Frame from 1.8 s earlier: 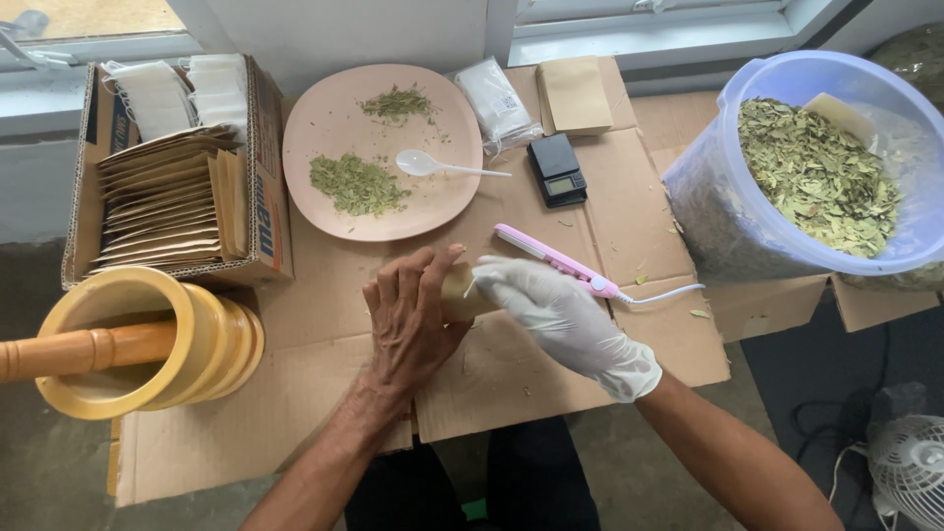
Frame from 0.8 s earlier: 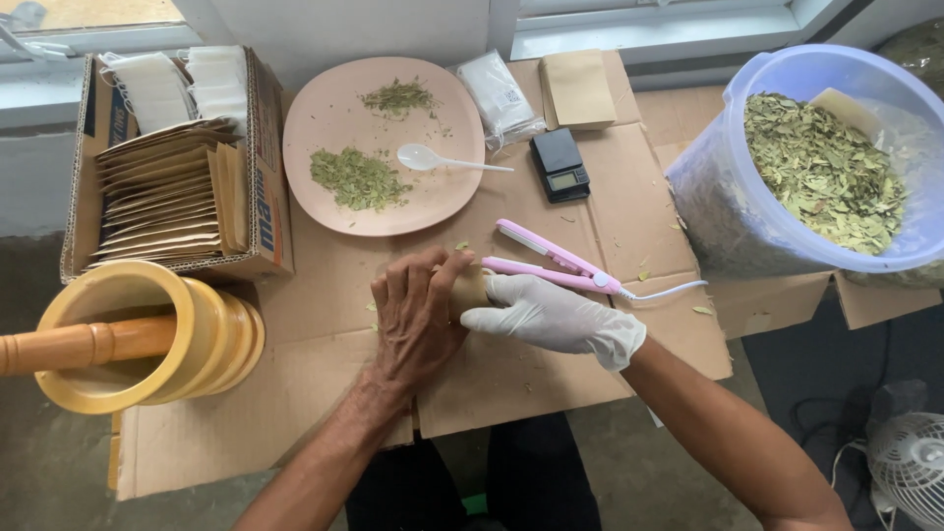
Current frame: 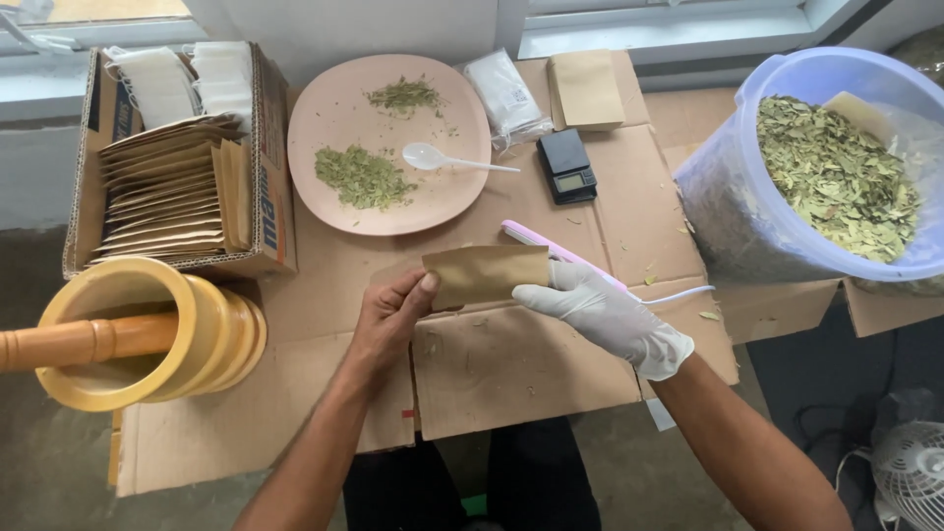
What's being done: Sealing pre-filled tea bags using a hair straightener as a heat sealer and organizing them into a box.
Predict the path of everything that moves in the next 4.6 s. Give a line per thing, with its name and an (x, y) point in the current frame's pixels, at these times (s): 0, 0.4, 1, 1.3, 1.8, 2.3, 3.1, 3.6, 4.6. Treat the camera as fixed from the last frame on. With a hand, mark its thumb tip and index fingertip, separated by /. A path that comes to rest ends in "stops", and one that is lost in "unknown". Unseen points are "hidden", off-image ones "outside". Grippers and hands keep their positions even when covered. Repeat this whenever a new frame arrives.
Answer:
brown paper pouch: (485, 274) (491, 283) (491, 292) (478, 289) (458, 274) (454, 272) (444, 265) (447, 268) (454, 267)
left hand: (425, 282)/(444, 271) (440, 282)/(466, 277) (466, 299)/(482, 307) (456, 289)/(473, 297) (436, 276)/(453, 291) (428, 274)/(446, 290) (414, 270)/(437, 276) (420, 275)/(439, 277) (432, 293)/(438, 295)
right hand: (506, 291)/(489, 271) (496, 309)/(477, 276) (500, 313)/(479, 286) (485, 299)/(466, 273) (538, 280)/(514, 258) (519, 261)/(527, 227) (511, 263)/(504, 253) (501, 305)/(477, 261) (507, 270)/(505, 258)

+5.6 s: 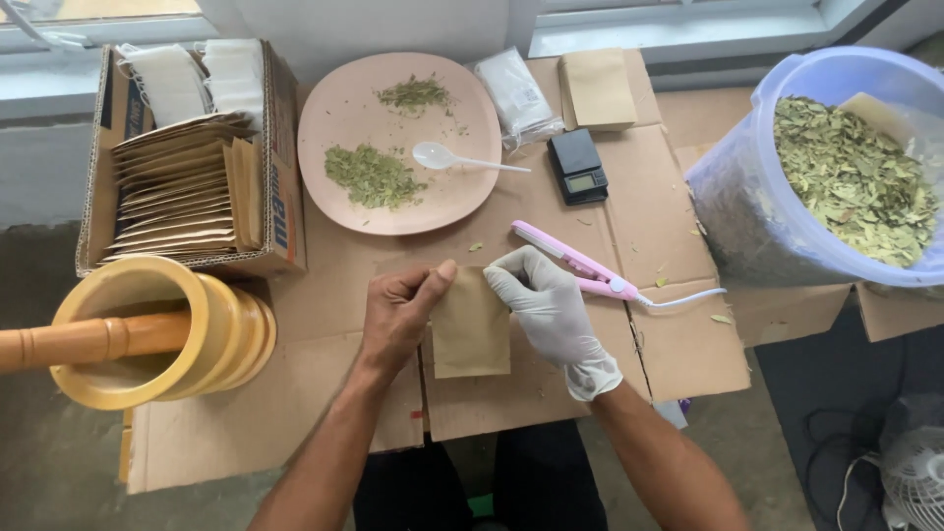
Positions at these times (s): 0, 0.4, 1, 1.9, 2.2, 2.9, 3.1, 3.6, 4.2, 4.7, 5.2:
brown paper pouch: (470, 322) (461, 332) (466, 328) (455, 329) (459, 316) (461, 295) (463, 292) (462, 289) (474, 307) (475, 304) (470, 293)
pink hair straightener: (577, 265) (577, 265) (577, 265) (577, 265) (577, 265) (565, 258) (566, 260) (559, 275) (517, 279) (517, 276) (515, 261)
left hand: (450, 271)/(457, 284) (465, 279)/(461, 280) (461, 278)/(462, 274) (456, 284)/(454, 284) (451, 275)/(454, 273) (456, 276)/(454, 266) (450, 276)/(451, 264) (447, 271)/(454, 261) (462, 280)/(461, 271) stops
right hand: (490, 270)/(491, 271) (471, 289)/(476, 284) (474, 281)/(474, 272) (475, 277)/(479, 284) (484, 273)/(486, 277) (564, 299)/(586, 233) (573, 295)/(583, 248) (554, 310)/(559, 255) (520, 305)/(525, 273) (522, 296)/(524, 278) (523, 281)/(522, 262)

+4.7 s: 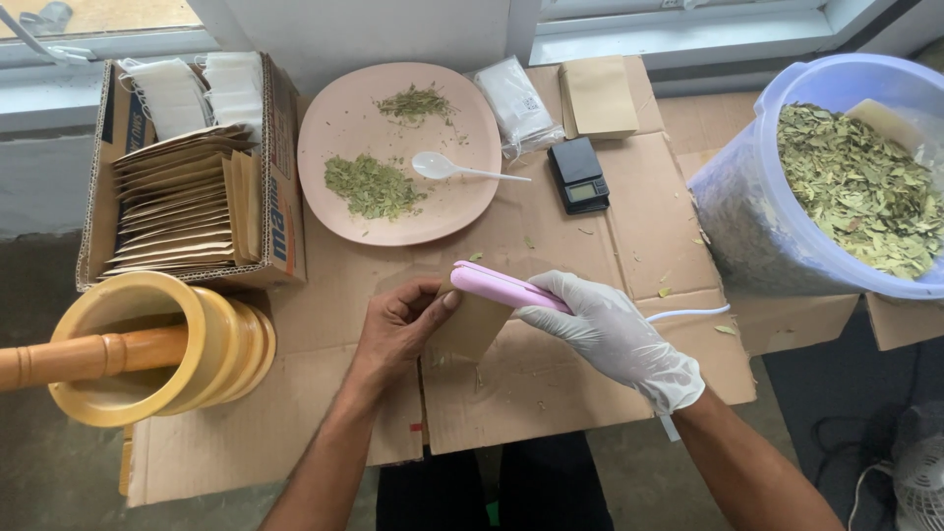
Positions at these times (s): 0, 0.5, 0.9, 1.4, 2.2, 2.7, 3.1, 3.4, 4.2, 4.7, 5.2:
brown paper pouch: (472, 319) (467, 307) (460, 301) (457, 301) (461, 298) (463, 295) (460, 295) (458, 292) (465, 295) (461, 299) (460, 290)
pink hair straightener: (513, 291) (511, 274) (509, 273) (509, 274) (512, 272) (510, 270) (509, 272) (509, 268) (524, 256) stops
right hand: (518, 310)/(521, 292) (520, 294)/(519, 275) (516, 294)/(515, 269) (516, 292)/(514, 269) (518, 291)/(516, 268) (514, 289)/(515, 266) (511, 291)/(511, 269) (513, 291)/(514, 265) (526, 283)/(525, 260) stops

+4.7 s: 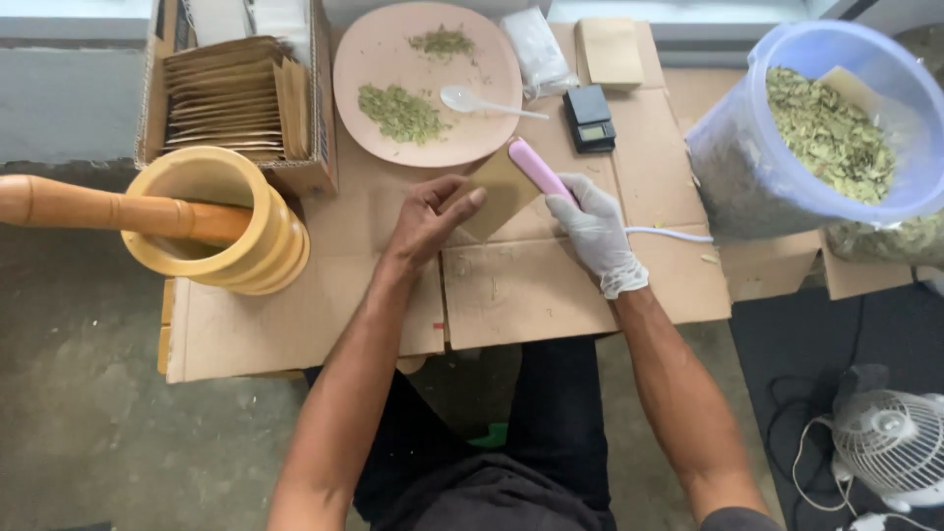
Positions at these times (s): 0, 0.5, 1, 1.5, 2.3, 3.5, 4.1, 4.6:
pink hair straightener: (546, 178) (551, 158) (557, 153) (555, 153) (565, 146) (571, 137) (568, 135) (626, 78)
right hand: (549, 194)/(548, 179) (546, 198)/(546, 181) (542, 198)/(544, 180) (542, 200)/(542, 182) (540, 201)/(541, 182) (541, 201)/(542, 182) (540, 201)/(540, 181) (575, 167)/(583, 126)

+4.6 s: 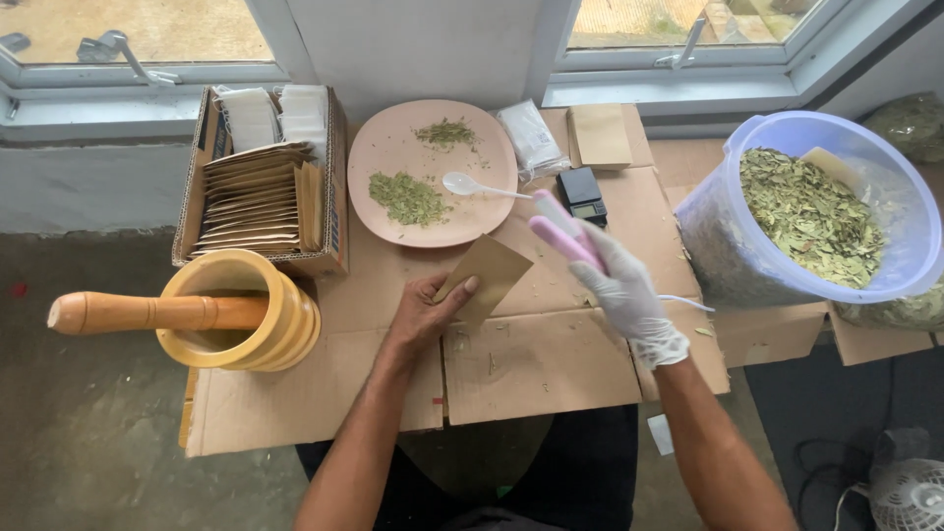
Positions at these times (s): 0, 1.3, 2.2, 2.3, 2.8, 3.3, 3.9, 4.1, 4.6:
brown paper pouch: (484, 276) (470, 269) (330, 184) (258, 148) (201, 99) (243, 130) (255, 141) (270, 146) (269, 147)
pink hair straightener: (568, 236) (566, 262) stops
left hand: (487, 279)/(486, 285) (460, 268)/(432, 223) (280, 196)/(292, 184) (213, 133)/(233, 136) (151, 88)/(168, 80) (206, 111)/(213, 111) (215, 141)/(253, 136) (215, 152)/(262, 139) (271, 110)/(276, 117)
right hand: (559, 261)/(567, 222) (488, 295)/(492, 273) (527, 288)/(518, 258) (542, 286)/(524, 265) (554, 305)/(534, 278) (571, 311)/(563, 293) (570, 317)/(557, 302) stops

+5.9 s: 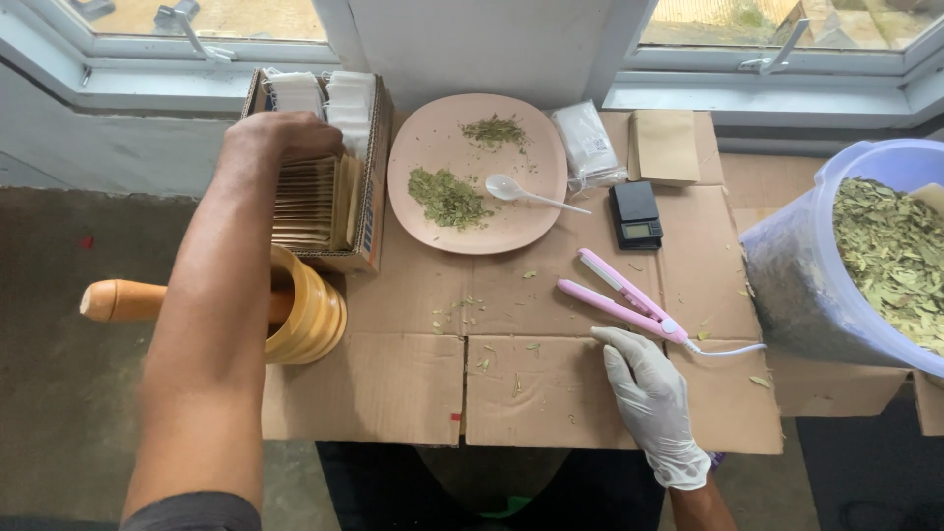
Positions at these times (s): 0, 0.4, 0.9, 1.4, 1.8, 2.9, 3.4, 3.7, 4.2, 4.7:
white filled tea bag: hidden hidden hidden hidden hidden (344, 98) (346, 95) (339, 88) (335, 54) (535, 256)
left hand: (333, 143)/(318, 162) (340, 116)/(322, 144) (331, 149)/(323, 132) (344, 137)/(328, 128) (321, 117)/(319, 117) (316, 94)/(327, 93) (315, 78)/(324, 76) (314, 77)/(312, 69) (312, 45)/(312, 28) (512, 258)/(527, 220)
right hand: (611, 348)/(598, 332) (611, 348)/(598, 331) (612, 348)/(598, 332) (612, 350)/(599, 333) (612, 350)/(598, 333) (610, 349)/(596, 333) (610, 349)/(597, 333) (610, 349)/(597, 333) (610, 348)/(596, 332) (613, 323)/(598, 300)

